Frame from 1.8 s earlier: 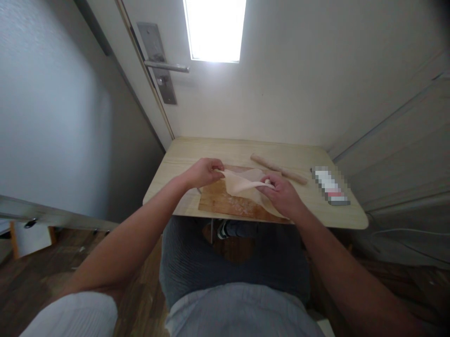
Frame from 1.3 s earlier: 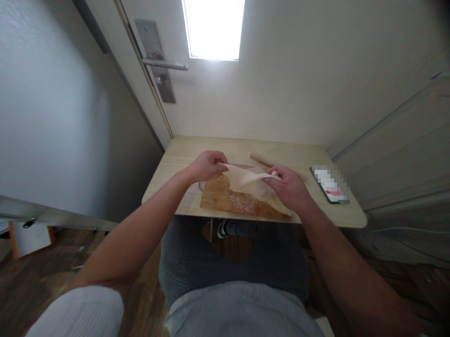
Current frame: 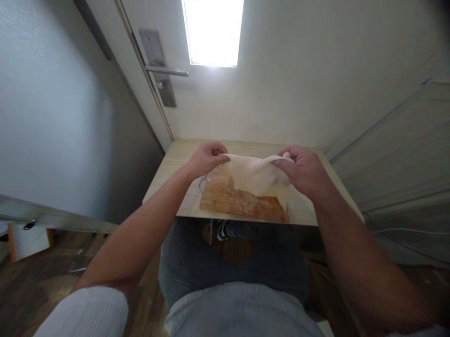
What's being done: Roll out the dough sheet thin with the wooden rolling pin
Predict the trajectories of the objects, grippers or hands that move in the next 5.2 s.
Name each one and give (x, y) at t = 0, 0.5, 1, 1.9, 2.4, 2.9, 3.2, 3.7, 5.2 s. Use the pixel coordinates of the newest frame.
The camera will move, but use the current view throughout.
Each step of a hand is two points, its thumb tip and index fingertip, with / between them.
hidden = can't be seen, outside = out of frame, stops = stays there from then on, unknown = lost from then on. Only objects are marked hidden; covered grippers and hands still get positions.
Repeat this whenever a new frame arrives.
pale dough sheet: (259, 175) (265, 167) (267, 163) (243, 194) (243, 196) (228, 191) (228, 190) (231, 193) (232, 195)
left hand: (230, 159)/(226, 158) (237, 146)/(232, 144) (234, 126)/(228, 125) (225, 161)/(222, 160) (216, 168)/(215, 163) (202, 165)/(200, 158) (202, 161)/(201, 161) (201, 161)/(198, 160) (206, 165)/(208, 164)
right hand: (271, 160)/(276, 162) (286, 142)/(290, 144) (312, 139)/(313, 136) (265, 170)/(265, 166) (268, 171)/(266, 169) (255, 160)/(254, 158) (257, 156)/(257, 155) (263, 163)/(263, 163) (257, 176)/(256, 176)

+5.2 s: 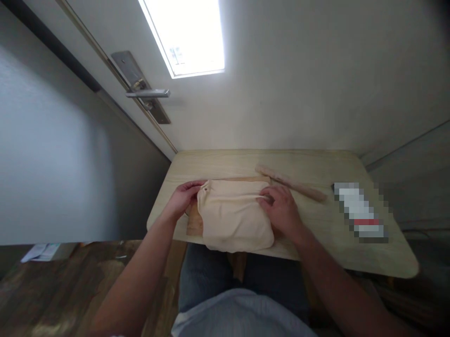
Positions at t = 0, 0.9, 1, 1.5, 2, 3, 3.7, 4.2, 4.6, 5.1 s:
wooden rolling pin: (291, 183) (292, 185) (299, 183) (270, 200) (256, 196) (255, 184) (255, 185) (255, 192) (258, 198) (256, 186)
left hand: (202, 189)/(206, 186) (248, 186)/(251, 182) (247, 184)/(249, 183) (238, 173)/(240, 176) (249, 180)/(249, 169) (252, 162)/(249, 153) (252, 167)/(249, 157) (253, 176)/(248, 166) (252, 194)/(248, 176) (254, 178)/(248, 165)
right hand: (260, 198)/(259, 198) (289, 181)/(293, 179) (292, 184)/(297, 180) (271, 206)/(273, 199) (265, 199)/(269, 185) (265, 173)/(273, 163) (261, 173)/(271, 162) (262, 185)/(270, 172) (262, 201)/(271, 184) (260, 181)/(269, 169)

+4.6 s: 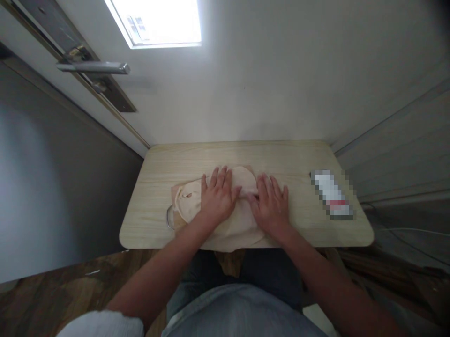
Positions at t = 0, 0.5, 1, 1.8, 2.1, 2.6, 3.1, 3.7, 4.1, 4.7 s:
pale dough sheet: (232, 213) (232, 213) (232, 213) (232, 213) (232, 213) (223, 211) (223, 209) (225, 206) (224, 207) (223, 214)
wooden rolling pin: (245, 193) (242, 181) (240, 180) (240, 177) (241, 181) (256, 185) (283, 187) (288, 195) stops
left hand: (239, 189)/(234, 171) (240, 172)/(233, 159) (238, 173)/(232, 158) (238, 162)/(234, 153) (224, 174)/(221, 164) (217, 254)/(221, 237) (207, 250)/(220, 241) (223, 253)/(231, 248) (217, 258)/(223, 256) (196, 260)/(201, 258)
right hand: (250, 195)/(257, 178) (246, 175)/(254, 161) (245, 174)/(252, 161) (245, 167)/(249, 158) (244, 182)/(244, 171) (257, 191)/(258, 185) (282, 188)/(285, 184) (246, 172)/(247, 170) (245, 167)/(244, 167) (261, 186)/(262, 184)

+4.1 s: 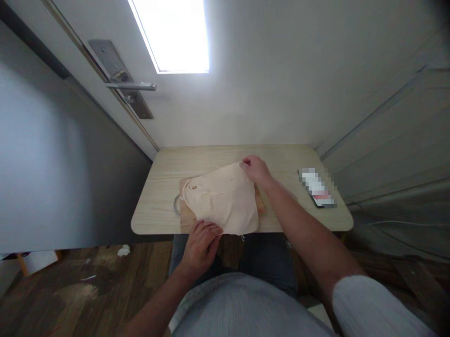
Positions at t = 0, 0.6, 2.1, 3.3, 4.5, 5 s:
left hand: (218, 237)/(223, 234) (200, 239)/(205, 237) (206, 184)/(209, 180) (200, 162)/(198, 166) (202, 164)/(202, 165) (193, 181)/(195, 181)
right hand: (242, 165)/(241, 166) (255, 180)/(257, 179) (245, 184)/(242, 172) (254, 173)/(252, 169) (255, 168)/(254, 168) (263, 186)/(260, 184)

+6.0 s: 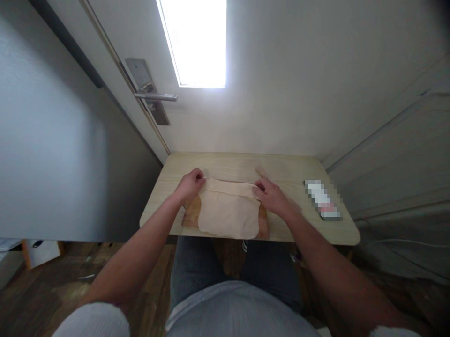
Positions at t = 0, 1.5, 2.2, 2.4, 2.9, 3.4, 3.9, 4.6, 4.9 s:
pale dough sheet: (229, 207) (230, 214) (232, 215) (231, 215) (225, 212) (243, 204) stops
wooden rolling pin: (278, 189) (278, 189) (272, 185) (238, 195) (226, 199) (231, 199) (232, 186) (234, 186) (235, 196)
wooden cutting board with metal handle: (226, 207) (228, 205) (224, 208) (222, 209) (226, 215) (239, 206) stops
left hand: (204, 180)/(203, 180) (224, 202)/(228, 191) (228, 213)/(220, 196) (228, 215)/(219, 200) (198, 216)/(198, 208) (221, 194)/(218, 182) (224, 176)/(221, 165) (227, 178)/(225, 167) (230, 200)/(225, 184)
right hand: (256, 188)/(254, 190) (237, 217)/(237, 200) (271, 191)/(271, 187) (246, 201)/(245, 195) (235, 205)/(233, 199) (242, 204)/(240, 196) (239, 178)/(244, 167) (241, 181)/(247, 170) (244, 206)/(250, 190)

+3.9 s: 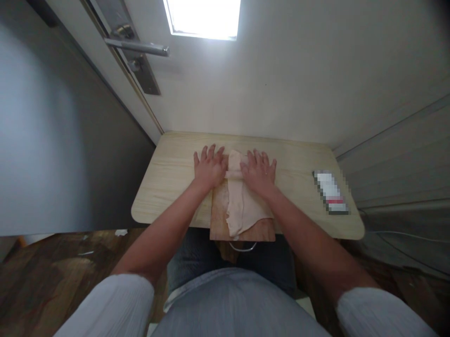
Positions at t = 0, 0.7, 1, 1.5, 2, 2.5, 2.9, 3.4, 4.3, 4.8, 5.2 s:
wooden rolling pin: (235, 175) (237, 174) (239, 186) (241, 185) (243, 170) (243, 186) (244, 176) (245, 174) (246, 170) (251, 187) (249, 181)
left hand: (226, 162)/(223, 149) (230, 165)/(227, 152) (232, 191)/(228, 172) (235, 183)/(231, 166) (240, 154)/(235, 143) (239, 191)/(234, 172) (242, 168)/(238, 154) (244, 164)/(239, 152) (245, 155)/(241, 143) (249, 198)/(244, 177) (249, 181)/(244, 164)
right hand: (243, 165)/(248, 153) (246, 169)/(252, 157) (248, 197)/(256, 179) (248, 190)/(255, 174) (250, 158)/(257, 149) (251, 194)/(258, 177) (251, 172)/(257, 159) (252, 166)/(258, 155) (251, 155)/(258, 146) (258, 197)/(264, 180) (255, 179)/(261, 166)

